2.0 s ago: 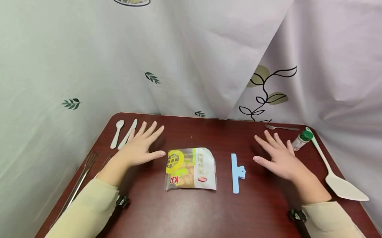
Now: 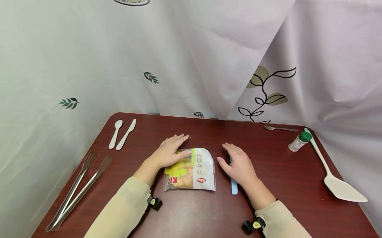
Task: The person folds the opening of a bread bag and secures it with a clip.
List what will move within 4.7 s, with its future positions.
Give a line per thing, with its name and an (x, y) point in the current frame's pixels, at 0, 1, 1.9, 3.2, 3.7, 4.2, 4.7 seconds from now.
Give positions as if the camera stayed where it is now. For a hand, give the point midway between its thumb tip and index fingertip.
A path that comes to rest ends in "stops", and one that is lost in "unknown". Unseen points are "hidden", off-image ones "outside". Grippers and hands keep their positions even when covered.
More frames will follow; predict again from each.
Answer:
left hand: (187, 144) (197, 149) (195, 149) (196, 152) stops
right hand: (219, 153) (206, 157) stops

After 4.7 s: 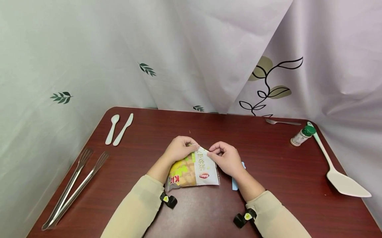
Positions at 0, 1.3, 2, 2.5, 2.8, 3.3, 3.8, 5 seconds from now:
light blue bag clip: (238, 169) (238, 169) (238, 171) (237, 173) (238, 172) (240, 168) (240, 167) (243, 155)
right hand: (207, 154) (226, 155) (242, 163) (244, 172) (244, 172) (245, 166) (245, 165) (244, 155)

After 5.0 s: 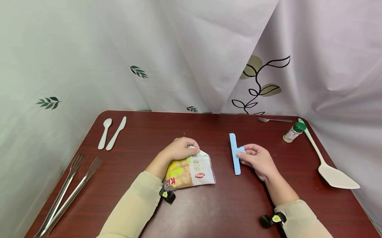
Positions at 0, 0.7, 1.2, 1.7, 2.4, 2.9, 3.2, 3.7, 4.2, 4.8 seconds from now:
light blue bag clip: (236, 153) (227, 158) (221, 162) (223, 163) stops
right hand: (238, 153) (227, 151) (219, 155) (220, 156) (219, 158) stops

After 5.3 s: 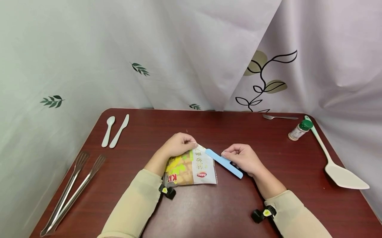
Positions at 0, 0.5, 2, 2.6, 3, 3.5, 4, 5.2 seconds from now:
right hand: (221, 156) (221, 156) (216, 154) stops

